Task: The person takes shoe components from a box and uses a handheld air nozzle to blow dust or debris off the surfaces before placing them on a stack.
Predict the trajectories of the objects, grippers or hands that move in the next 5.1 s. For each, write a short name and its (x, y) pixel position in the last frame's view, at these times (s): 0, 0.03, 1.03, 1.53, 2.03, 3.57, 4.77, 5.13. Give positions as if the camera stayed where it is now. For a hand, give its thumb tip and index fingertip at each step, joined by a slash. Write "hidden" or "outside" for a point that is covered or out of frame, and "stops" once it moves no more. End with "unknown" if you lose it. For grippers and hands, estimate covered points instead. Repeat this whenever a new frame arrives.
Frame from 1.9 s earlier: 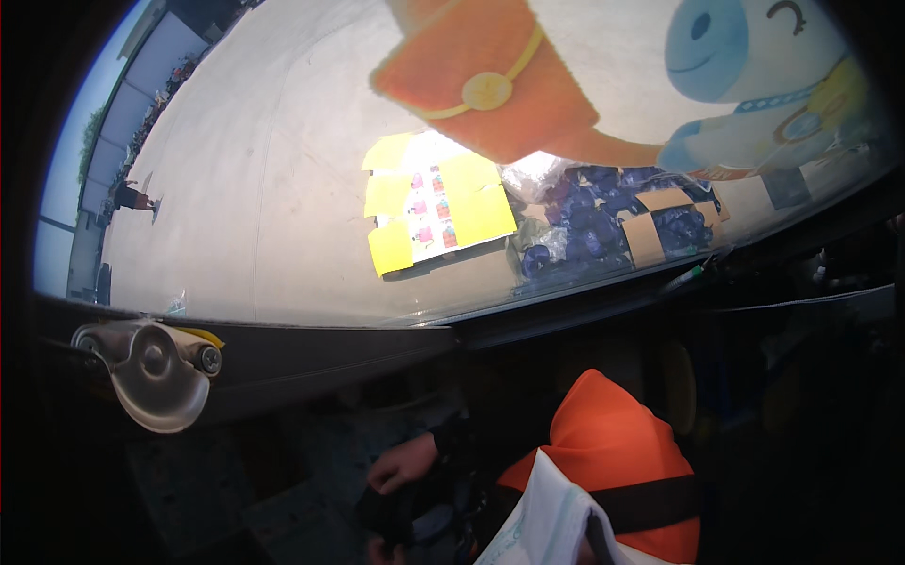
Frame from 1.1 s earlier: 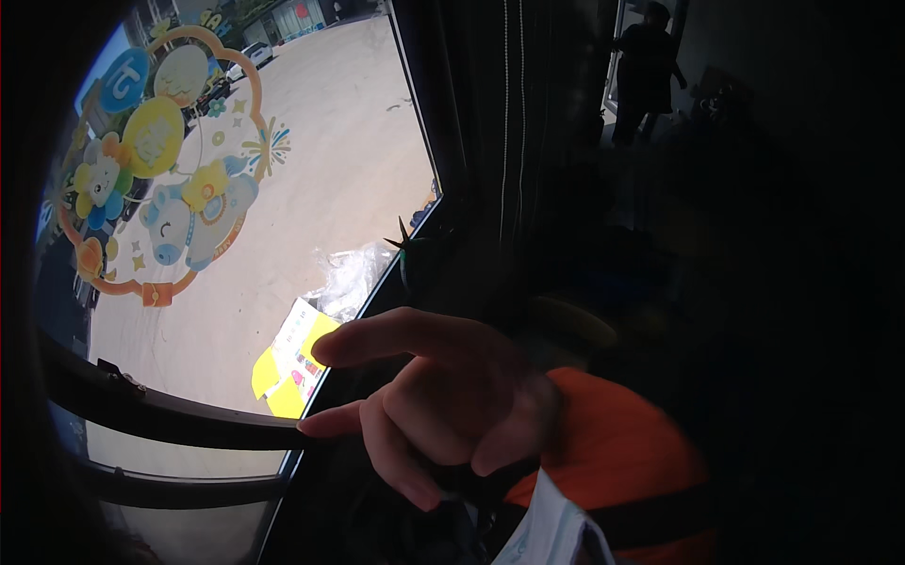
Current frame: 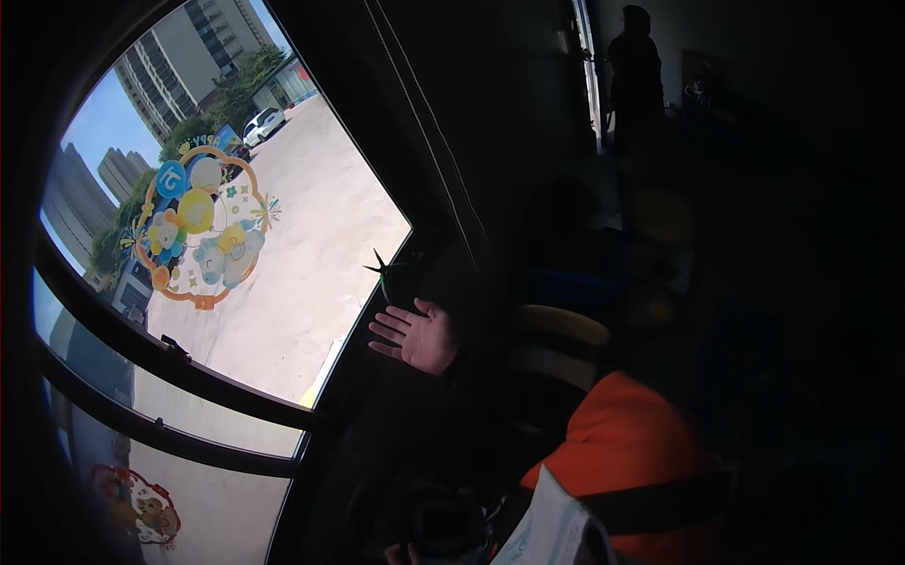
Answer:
black shoe upper with white lining: (445, 525) (446, 525) (442, 524) (450, 530) hidden (483, 557) (642, 454) (636, 497)
left hand: (404, 545)/(402, 545) (404, 546)/(402, 546) (406, 548)/(405, 548) (415, 549)/(414, 550) (404, 523)/(404, 524) outside (670, 418)/(668, 419) (679, 479)/(678, 478)
right hand: (418, 297)/(390, 309) (427, 290)/(397, 301) (534, 253)/(510, 248) (738, 388)/(729, 448) (434, 295)/(384, 305) (436, 539)/(430, 545) (540, 561)/(598, 496) outside

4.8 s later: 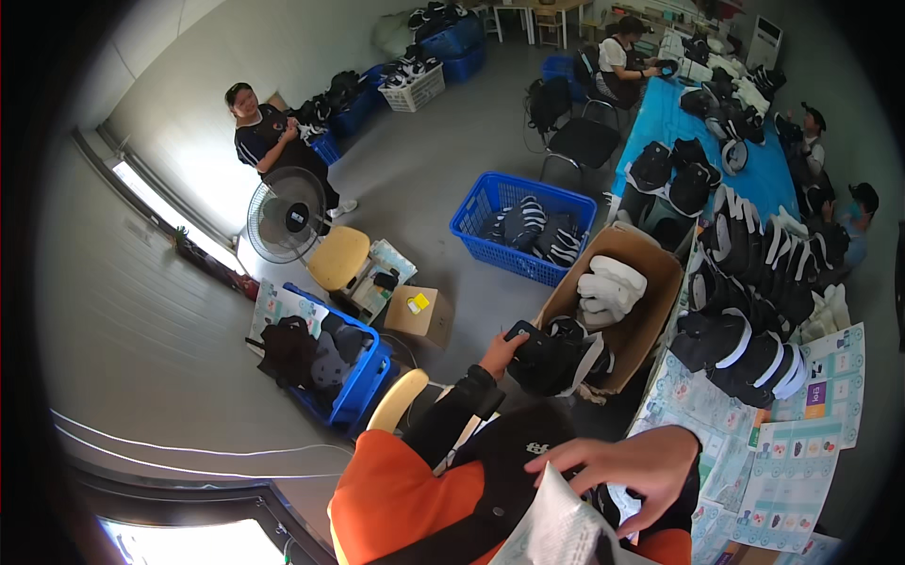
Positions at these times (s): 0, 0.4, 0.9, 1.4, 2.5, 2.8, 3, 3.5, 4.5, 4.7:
black shoe upper with white lining: (556, 357) (621, 368) (571, 310) stops
black shoe upper with white lining: (711, 339) (711, 339) (690, 374) (708, 333) (636, 270) (586, 262) (575, 252) (580, 257) (564, 275) (573, 276)
left hand: (525, 334)/(526, 335) (592, 337)/(591, 335) (667, 343)/(671, 354) (671, 347)/(668, 323) (609, 290)/(611, 293) (575, 289)/(585, 290) (564, 280)/(578, 281) (564, 285)/(577, 288) (555, 304)/(565, 308) (564, 305)/(572, 307)
right hand: (626, 543)/(562, 497) (708, 548)/(702, 455) (676, 410)/(678, 408) (688, 378)/(687, 381) (774, 320)/(750, 286) (775, 335)/(756, 309) (775, 327)/(756, 299) (757, 251)/(797, 224) (660, 300)/(641, 325) (661, 312)/(643, 332)

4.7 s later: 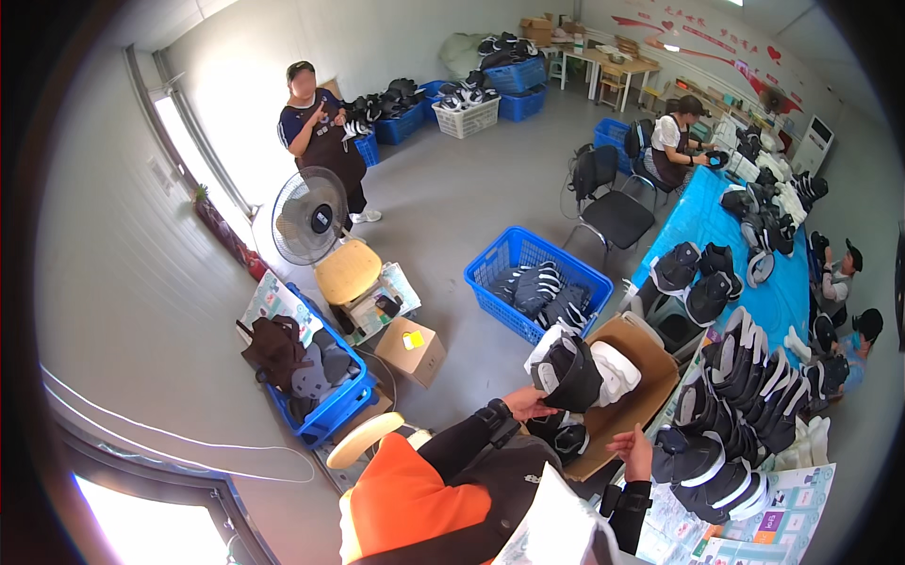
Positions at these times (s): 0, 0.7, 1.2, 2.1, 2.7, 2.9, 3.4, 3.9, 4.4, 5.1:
black shoe upper with white lining: (564, 369) (580, 382) (582, 381) (583, 396) (586, 395) (614, 401) (648, 439) (644, 485) (639, 536) outside
left hand: (548, 394)/(556, 396) (560, 402)/(569, 405) (559, 402)/(567, 407) (559, 415)/(565, 418) (569, 419)/(572, 420) (586, 423)/(589, 422) (618, 442)/(617, 438) (629, 463)/(642, 457) (644, 509)/(665, 513) (630, 551)/(649, 555)
right hand: (640, 424)/(617, 440) (645, 446)/(624, 455) (653, 453)/(638, 455) (750, 442)/(701, 402) (739, 525)/(730, 484) (674, 459)/(667, 454) (612, 480)/(621, 481) outside outside outside

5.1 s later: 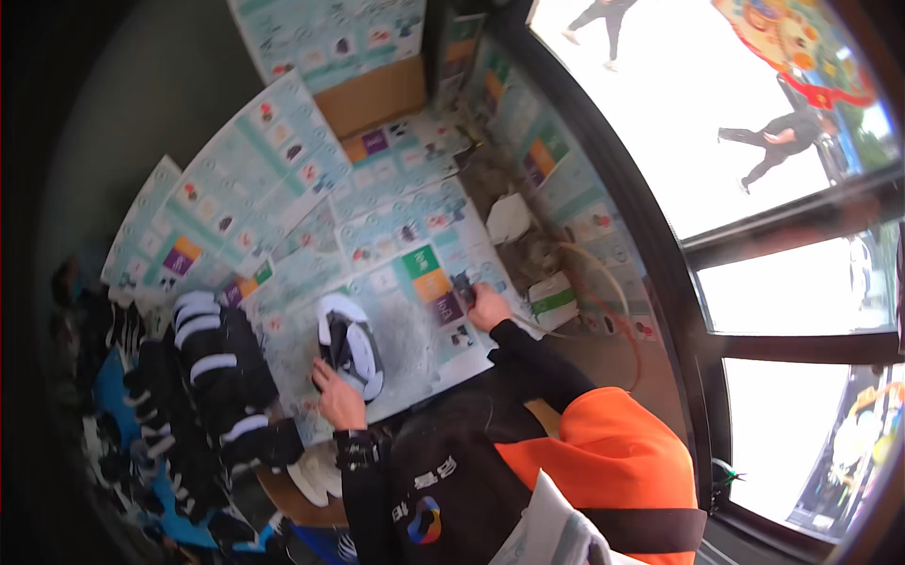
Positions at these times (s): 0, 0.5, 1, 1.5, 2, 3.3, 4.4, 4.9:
black shoe upper with white lining: (348, 349) (359, 334) (360, 335) (360, 337) (361, 336) (367, 339) (361, 343) (358, 349)
black air nozzle gun with hose: (465, 291) (408, 337) (409, 337) (401, 325) (397, 350) (415, 358) (409, 332) (397, 338)
left hand: (337, 380)/(316, 357) (350, 346)/(329, 341) (353, 347)/(333, 341) (353, 347)/(335, 343) (352, 346)/(335, 344) (355, 283)/(339, 273) (349, 338)/(344, 325) (343, 350)/(337, 336)
right hand: (473, 303)/(476, 290) (420, 348)/(413, 343) (419, 340)/(417, 339) (413, 336)/(412, 332) (408, 349)/(403, 348) (430, 366)/(427, 364) (422, 341)/(422, 338) (411, 344)/(412, 343)

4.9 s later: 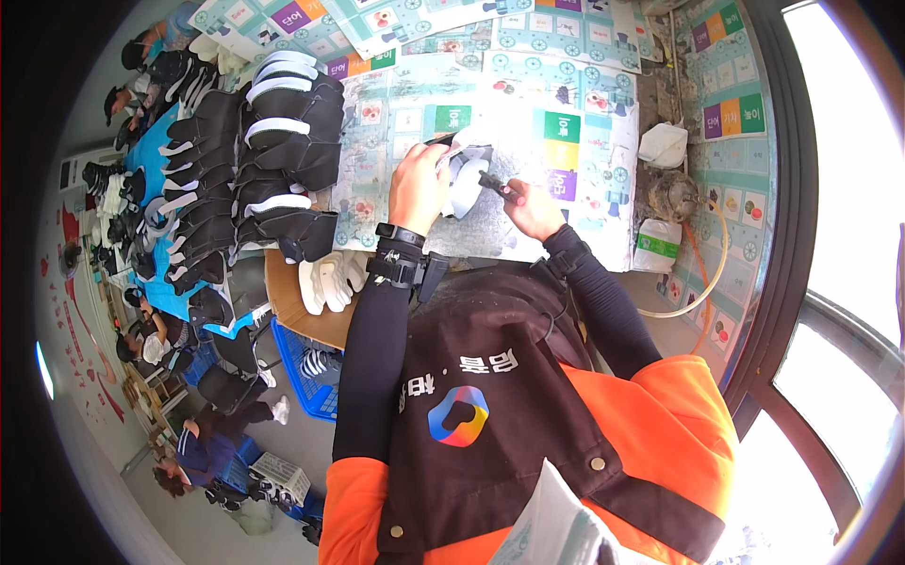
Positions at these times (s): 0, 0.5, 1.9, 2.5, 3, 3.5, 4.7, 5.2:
black shoe upper with white lining: (461, 172) (455, 174) (450, 182) (451, 181) (433, 184) (432, 191) stops
black air nozzle gun with hose: (498, 186) (487, 191) (501, 206) (495, 215) (493, 201) (478, 198) (476, 218) (478, 220)
left hand: (444, 165)/(446, 148) (435, 166)/(435, 151) (440, 201)/(438, 182) (440, 200)/(437, 185) (400, 221)/(394, 225) (403, 242)/(394, 246) stops
right hand: (511, 200)/(510, 199) (500, 198)/(498, 197) (508, 220)/(507, 216) (507, 225)/(506, 220) (501, 222)/(496, 214) (489, 212)/(485, 209) (478, 231)/(482, 232) (487, 236)/(488, 235)

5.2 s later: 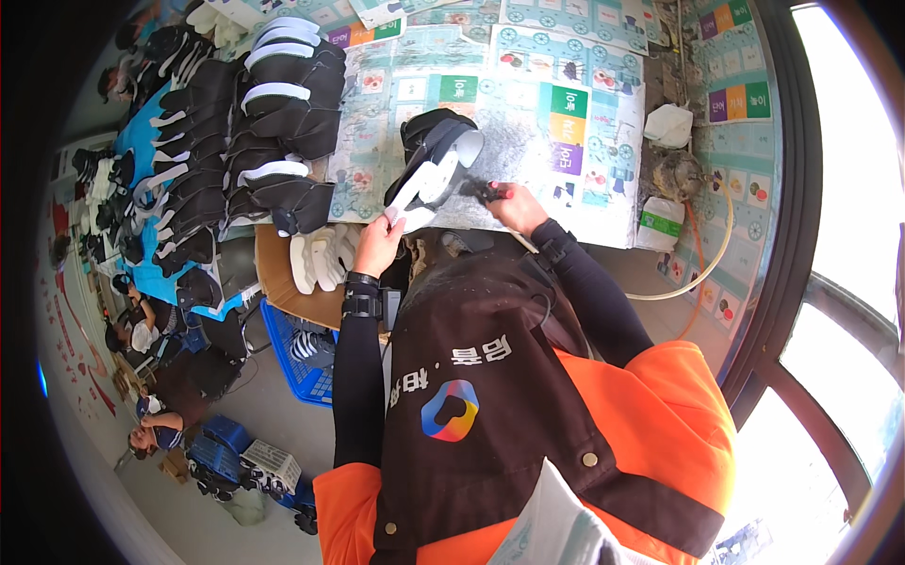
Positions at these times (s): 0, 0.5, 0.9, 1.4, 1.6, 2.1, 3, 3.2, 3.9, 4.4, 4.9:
black shoe upper with white lining: (434, 165) (435, 164) (432, 170) (462, 182) (437, 168) (395, 127) (483, 130) (487, 129) (488, 130) (445, 102) (494, 110)
black air nozzle gun with hose: (482, 191) (487, 200) (541, 205) (578, 223) (575, 186) (577, 154) (568, 178) (557, 181) (566, 181) (574, 176) (558, 174)
left hand: (403, 219)/(393, 222) (403, 222)/(393, 224) (366, 191)/(372, 165) (413, 166)/(408, 152) (409, 170)/(404, 158) (382, 159)/(372, 145) (533, 123)/(529, 116) (541, 128)/(536, 121) (541, 129)/(535, 122) (481, 93)/(485, 85) (543, 127)/(538, 117)
right hand: (491, 207)/(492, 207) (493, 220)/(489, 218) (542, 231)/(535, 218) (581, 251)/(570, 231) (582, 216)/(569, 197) (588, 183)/(573, 166) (574, 200)/(568, 193) (566, 194)/(563, 197) (576, 191)/(573, 195) (575, 200)/(573, 193) (566, 188)/(567, 188)

